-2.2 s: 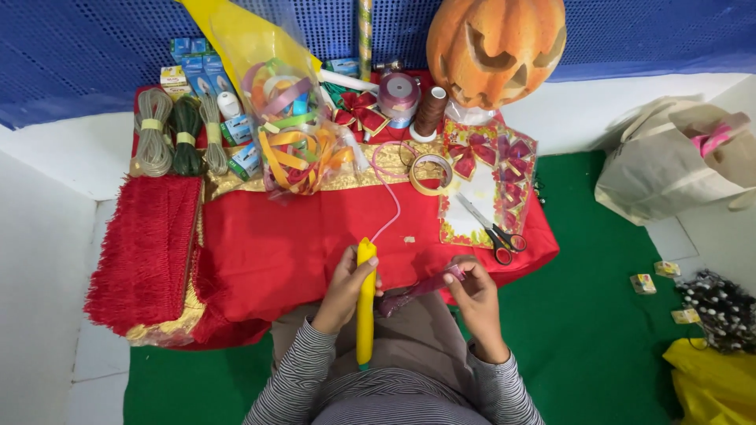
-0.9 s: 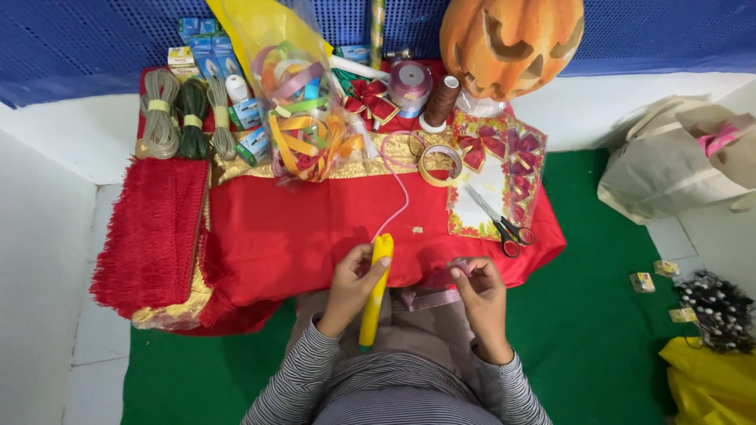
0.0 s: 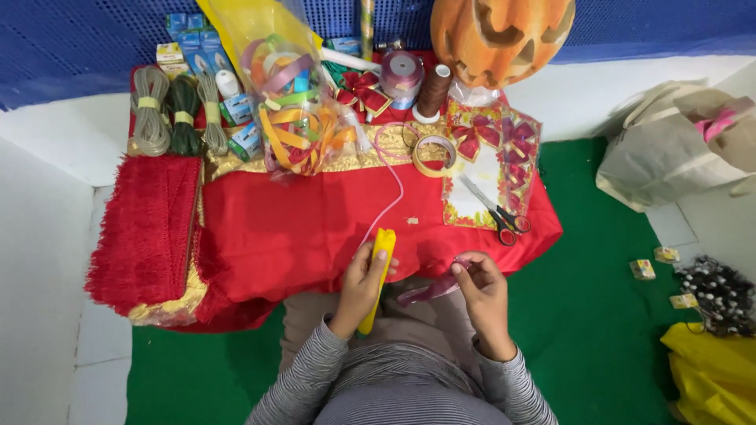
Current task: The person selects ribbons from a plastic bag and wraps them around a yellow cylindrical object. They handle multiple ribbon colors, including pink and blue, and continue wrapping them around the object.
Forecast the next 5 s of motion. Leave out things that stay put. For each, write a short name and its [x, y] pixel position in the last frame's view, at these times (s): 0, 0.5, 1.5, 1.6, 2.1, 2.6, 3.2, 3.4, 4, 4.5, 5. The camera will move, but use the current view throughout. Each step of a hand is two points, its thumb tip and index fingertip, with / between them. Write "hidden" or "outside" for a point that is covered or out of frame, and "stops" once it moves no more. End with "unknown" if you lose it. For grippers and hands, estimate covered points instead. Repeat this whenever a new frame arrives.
yellow cylinder with green tip: [376, 281] [386, 285] [413, 281] [414, 279] [412, 277] [415, 276] [418, 279] [419, 278] [413, 276] stops
short mauve-pink ribbon: [428, 290] [425, 295] [437, 290] [439, 289] [441, 294] [441, 291] [452, 288] [445, 287] [435, 285] [429, 284] [426, 282]
left hand: [384, 252]/[390, 247] [381, 259]/[400, 256] [400, 279]/[424, 268] [400, 277]/[423, 268] [422, 287]/[422, 264] [419, 286]/[422, 268] [427, 293]/[425, 269] [414, 282]/[425, 277] [402, 273]/[416, 265] [399, 273]/[409, 259] [397, 270]/[403, 260]
right hand: [454, 265]/[459, 258] [436, 271]/[429, 264] [415, 287]/[436, 254] [416, 288]/[435, 262] [432, 288]/[433, 281] [431, 281]/[431, 269] [426, 285]/[439, 259] [424, 285]/[439, 259] [420, 287]/[440, 255] [427, 281]/[440, 254] [431, 279]/[442, 257]

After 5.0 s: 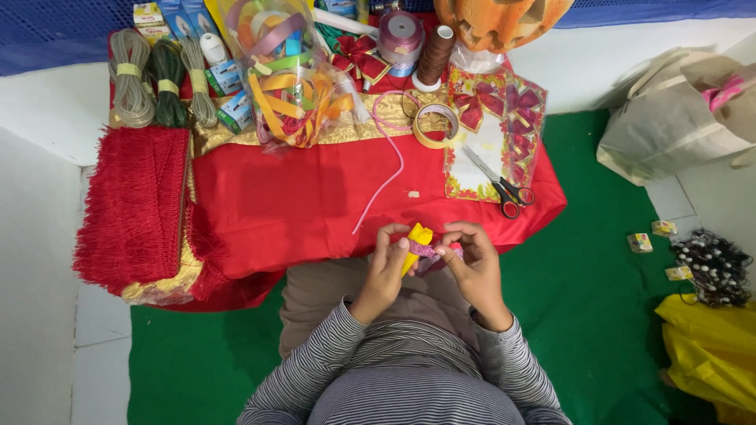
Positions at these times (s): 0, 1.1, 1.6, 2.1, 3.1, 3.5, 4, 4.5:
yellow cylinder with green tip: [415, 247] [417, 248] [416, 245] [417, 244] [437, 267] [442, 255] [441, 252] [426, 271]
short mauve-pink ribbon: [430, 253] [433, 255] [425, 253] [423, 249] [421, 247] [443, 254] [447, 251] [437, 272]
left hand: [400, 241]/[406, 231] [401, 241]/[404, 241] [403, 241]/[404, 237] [408, 243]/[398, 226] [429, 261]/[424, 245] [441, 294]/[441, 277] [465, 330]/[473, 280] [436, 254]/[428, 208]
right hand: [435, 250]/[446, 227] [418, 253]/[426, 230] [417, 251]/[428, 252] [411, 260]/[417, 240] [456, 240]/[456, 236] [458, 233]/[455, 228] [459, 226]/[458, 230] [447, 245]/[441, 234]

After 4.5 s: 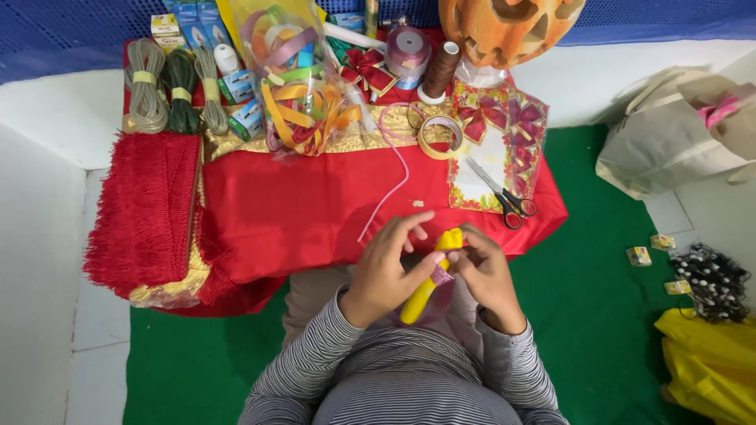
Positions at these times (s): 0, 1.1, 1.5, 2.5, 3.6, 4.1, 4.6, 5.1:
yellow cylinder with green tip: [430, 277] [419, 279] [413, 273] [402, 265] [323, 175] [319, 181] [294, 181] [302, 190]
short mauve-pink ribbon: [441, 279] [424, 281] [421, 276] [409, 264] [377, 100] [343, 55] stops
clear plastic bag of ribbons: [294, 78] [294, 78] [294, 78] [294, 78] [294, 78] [294, 78] [345, 95] [404, 148]
shiny blue ribbon: [305, 59] [305, 59] [305, 59] [305, 59] [305, 59] [305, 59] [323, 64] [332, 94]
left hand: [441, 260]/[434, 215] [432, 255]/[428, 231] [424, 249]/[415, 227] [405, 227]/[403, 214] [304, 123]/[306, 112] [318, 138]/[317, 123] [281, 142]/[282, 128] [302, 146]/[316, 127]
right hand: [450, 252]/[444, 241] [431, 279]/[436, 246] [420, 284]/[426, 265] [415, 271]/[416, 266] [400, 9]/outside outside [382, 15]/[341, 26] [420, 129]/[390, 158]

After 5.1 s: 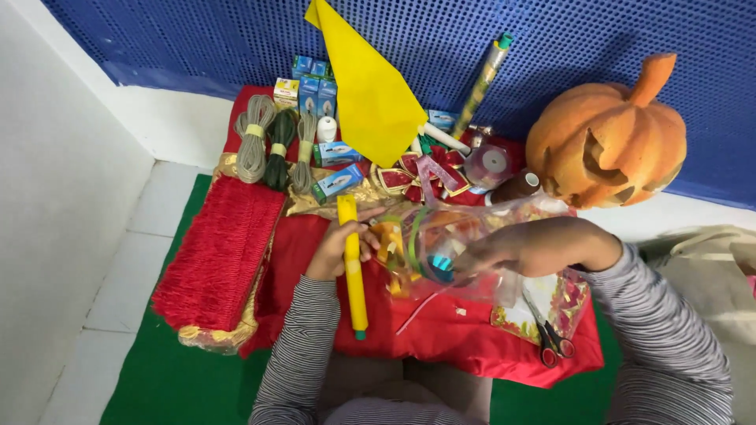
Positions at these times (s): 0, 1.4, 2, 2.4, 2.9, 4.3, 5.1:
clear plastic bag of ribbons: [455, 248] [450, 230] [452, 230] [452, 230] [450, 229] [424, 211] [424, 215]
shiny blue ribbon: [441, 267] [441, 267] [441, 267] [444, 257] [440, 259] [476, 183] [548, 162]
left hand: [367, 229]/[382, 211] [361, 229]/[376, 206] [362, 228]/[378, 205] [362, 229]/[377, 206] [361, 228]/[376, 207] [350, 214]/[351, 212] [347, 212]/[355, 213]
right hand: [490, 268]/[453, 283] [449, 241]/[445, 235] [439, 232]/[443, 229] [444, 240]/[439, 238] [444, 243]/[437, 239] [495, 153]/[486, 152] [545, 122]/[549, 135]

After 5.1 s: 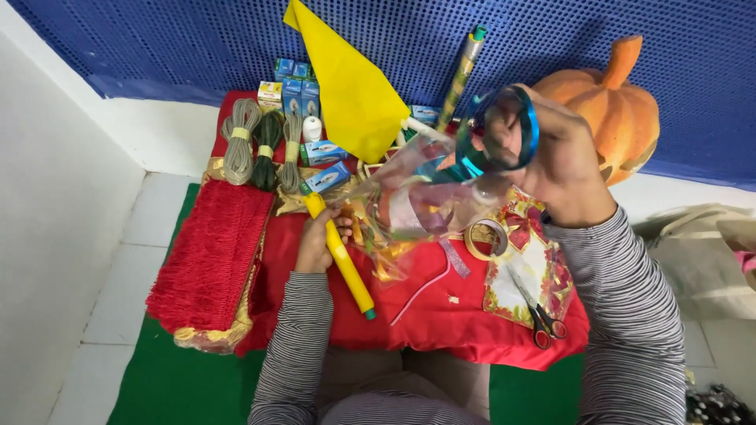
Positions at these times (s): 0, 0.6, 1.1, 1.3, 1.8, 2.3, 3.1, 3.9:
yellow cylinder with green tip: [340, 256] [341, 254] [339, 253] [338, 252] [338, 251] [336, 248] [447, 153] [466, 150]
clear plastic bag of ribbons: [413, 210] [418, 207] [413, 192] [405, 196] [401, 197] [403, 196] [438, 211] [440, 214]
shiny blue ribbon: [496, 132] [554, 115] [512, 98] [544, 88] [525, 91] [502, 101] [545, 115] [575, 122]
left hand: [336, 210]/[344, 211] [338, 208]/[343, 211] [334, 206]/[338, 197] [332, 204]/[336, 200] [332, 205]/[335, 199] [330, 202]/[330, 190] [502, 138]/[499, 122] [512, 142]/[508, 133]
right hand: [512, 106]/[516, 118] [589, 73]/[577, 75] [538, 74]/[536, 75] [576, 59]/[574, 60] [569, 57]/[567, 64] [530, 68]/[527, 71] [578, 93]/[574, 98] [616, 96]/[606, 105]

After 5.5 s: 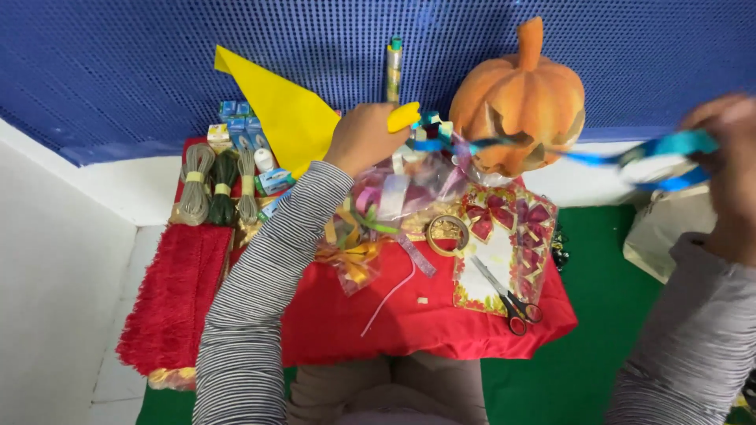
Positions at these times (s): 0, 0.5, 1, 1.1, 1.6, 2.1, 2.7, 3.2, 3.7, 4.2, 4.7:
yellow cylinder with green tip: [366, 137] [376, 136] [361, 146] [356, 151] [367, 141] [393, 162] [373, 165] [431, 183] [415, 140] [337, 90] [303, 83]
clear plastic bag of ribbons: [390, 213] [389, 229] [384, 224] [386, 223] [395, 223] [412, 226] [371, 232] [367, 224] stops
shiny blue ribbon: [650, 163] [477, 148] [453, 141] [446, 145] [526, 142] [572, 157] [542, 139] [552, 123] [581, 140] [582, 168] [589, 212]
long pink satin ribbon: [455, 165] [455, 165] [455, 165] [455, 165] [455, 165] [498, 177] [440, 190] [468, 202] [461, 147] [362, 73] [340, 114]
left hand: [411, 128]/[400, 120] [429, 127]/[419, 111] [421, 145]/[419, 129] [413, 149]/[413, 131] [414, 126]/[408, 107] [449, 167]/[441, 159] [429, 182]/[419, 171] [495, 193]/[484, 181] [469, 123]/[461, 123] [360, 22]/[353, 26] [299, 6]/[320, 49]
right hand: [677, 127]/[673, 129] [474, 163]/[487, 141] [464, 142]/[468, 142] [469, 143]/[472, 143] [562, 122]/[556, 125] [617, 128]/[604, 130] [583, 98]/[572, 113] [597, 86]/[584, 98] [643, 103]/[634, 111] [649, 144]/[638, 151] [645, 182]/[636, 194]

